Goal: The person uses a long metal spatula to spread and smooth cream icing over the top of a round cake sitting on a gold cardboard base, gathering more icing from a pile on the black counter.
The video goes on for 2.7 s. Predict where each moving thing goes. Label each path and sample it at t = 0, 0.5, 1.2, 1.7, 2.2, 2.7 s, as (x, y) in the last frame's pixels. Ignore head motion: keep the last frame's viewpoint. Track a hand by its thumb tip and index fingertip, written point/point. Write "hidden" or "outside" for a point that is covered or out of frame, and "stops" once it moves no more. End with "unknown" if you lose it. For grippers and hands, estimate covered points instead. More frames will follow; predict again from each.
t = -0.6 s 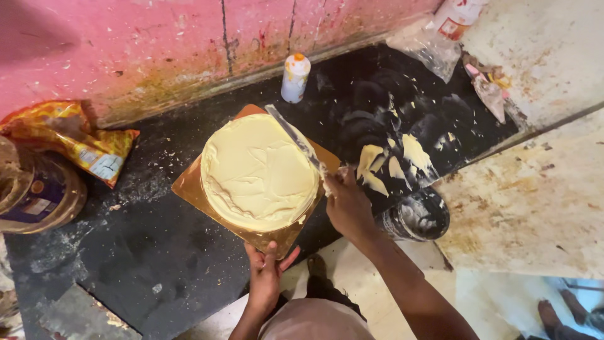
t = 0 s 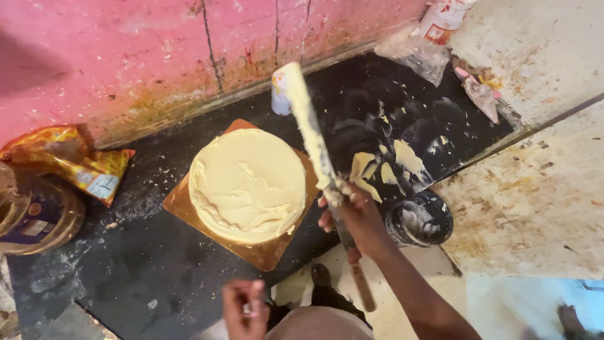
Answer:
long metal spatula: (327, 182) (322, 177) (282, 185) (294, 154) (279, 204) (278, 160)
left hand: (259, 281)/(250, 285) (346, 244)/(350, 235) (255, 262)/(253, 248) (220, 262)/(213, 247) (213, 260)/(208, 244) (201, 249)/(199, 234)
right hand: (332, 197)/(324, 194) (333, 205)/(322, 186) (324, 208)/(309, 196) (328, 175)/(315, 163) (329, 223)/(308, 215) (311, 171)/(293, 165)

